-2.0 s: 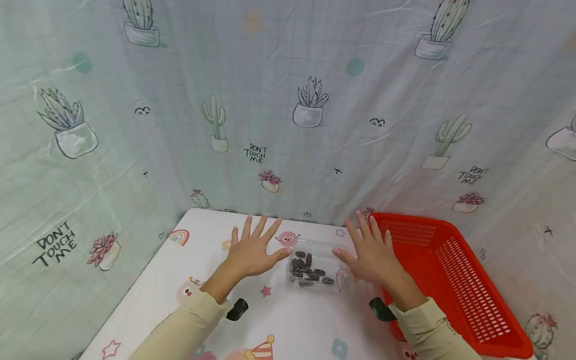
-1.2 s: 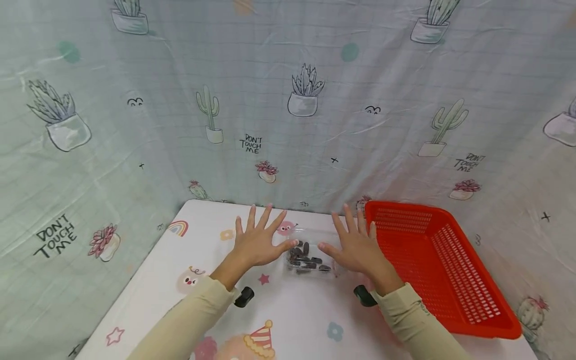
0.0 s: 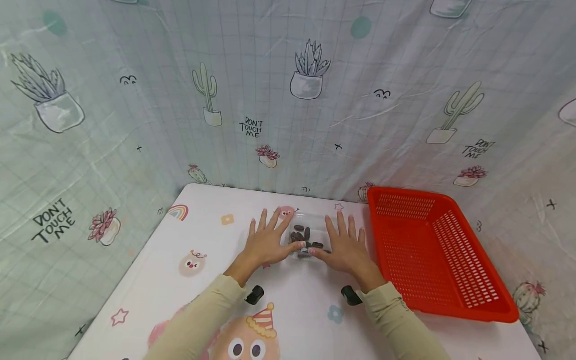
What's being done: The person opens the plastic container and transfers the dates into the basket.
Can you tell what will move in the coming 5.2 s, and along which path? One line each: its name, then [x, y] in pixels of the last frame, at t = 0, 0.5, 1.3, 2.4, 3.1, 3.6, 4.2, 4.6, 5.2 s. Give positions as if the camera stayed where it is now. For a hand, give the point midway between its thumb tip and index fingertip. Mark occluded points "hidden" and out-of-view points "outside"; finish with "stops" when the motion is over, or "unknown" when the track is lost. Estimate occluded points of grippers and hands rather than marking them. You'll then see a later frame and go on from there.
left hand: [296, 228] [294, 232] [286, 242] [289, 245] [288, 246] [289, 246] [287, 245] [289, 246] [284, 246]
right hand: [318, 234] [318, 240] [304, 244] [287, 245] [288, 247] [290, 247] [289, 242] [305, 242] [319, 242]

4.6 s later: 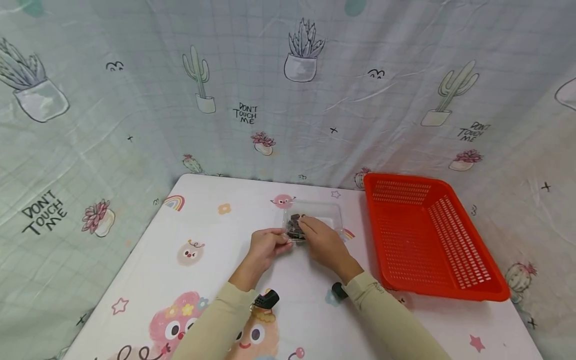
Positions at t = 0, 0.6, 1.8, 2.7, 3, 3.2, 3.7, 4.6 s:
left hand: [285, 235] [281, 235] [278, 237] [278, 239] [278, 240] [278, 241] [279, 242] [279, 249]
right hand: [302, 230] [316, 230] [323, 216] [336, 185] [339, 179] [338, 181] [336, 194] [336, 217]

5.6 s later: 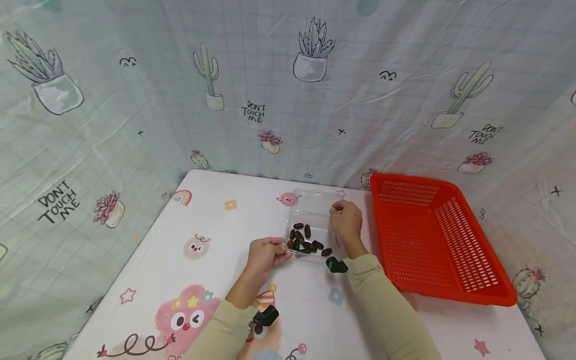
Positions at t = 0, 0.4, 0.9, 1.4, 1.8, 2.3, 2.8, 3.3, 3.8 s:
dark brown date: hidden hidden hidden hidden hidden [296, 241] [301, 227] [317, 209] [335, 200]
right hand: [331, 207] [313, 218] [289, 242] [288, 249] [295, 251] [296, 244] [300, 229] [316, 211] [335, 202]

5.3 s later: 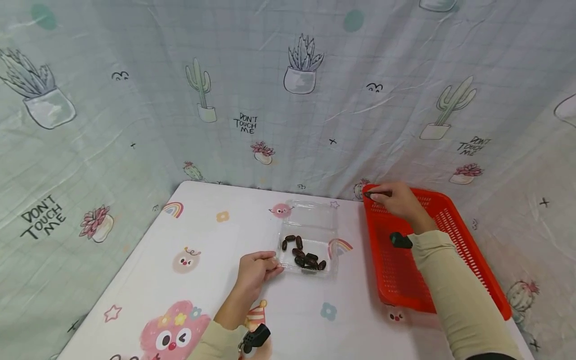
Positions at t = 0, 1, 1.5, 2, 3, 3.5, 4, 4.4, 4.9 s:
dark brown date: [368, 194] [382, 195] [382, 198] [381, 204] [376, 212] [376, 219] stops
right hand: [370, 196] [384, 197] [383, 200] [383, 205] [380, 214] [376, 220] [381, 214] [374, 203] [341, 210]

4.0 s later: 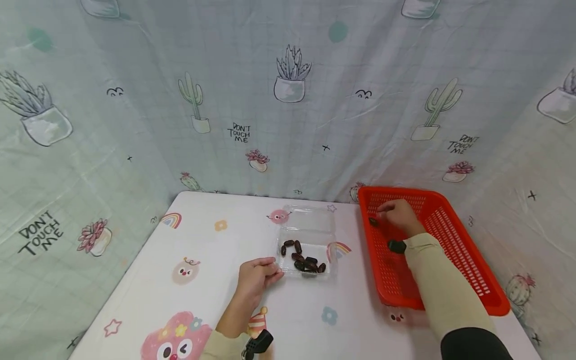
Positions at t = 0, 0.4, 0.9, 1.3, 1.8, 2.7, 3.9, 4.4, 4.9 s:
dark brown date: hidden hidden hidden hidden hidden [292, 262] [291, 253] [300, 241] [324, 223]
right hand: [377, 214] [369, 204] [336, 212] [307, 237] [295, 250] [290, 263] [289, 252] [297, 237] [321, 220]

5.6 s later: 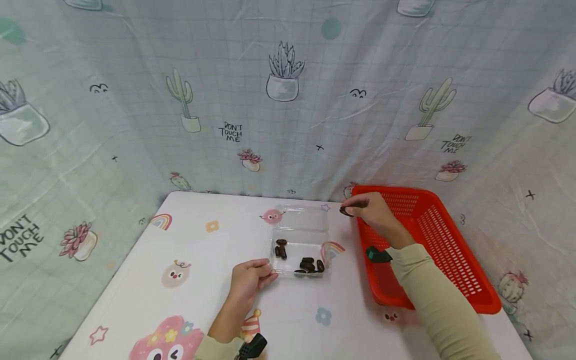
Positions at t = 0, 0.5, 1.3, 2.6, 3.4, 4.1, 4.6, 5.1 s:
dark brown date: [345, 211] [359, 208] [377, 208] [382, 214] [378, 217] [378, 221] stops
right hand: [342, 208] [359, 205] [376, 205] [382, 212] [378, 214] [378, 216] [381, 210] [362, 202]

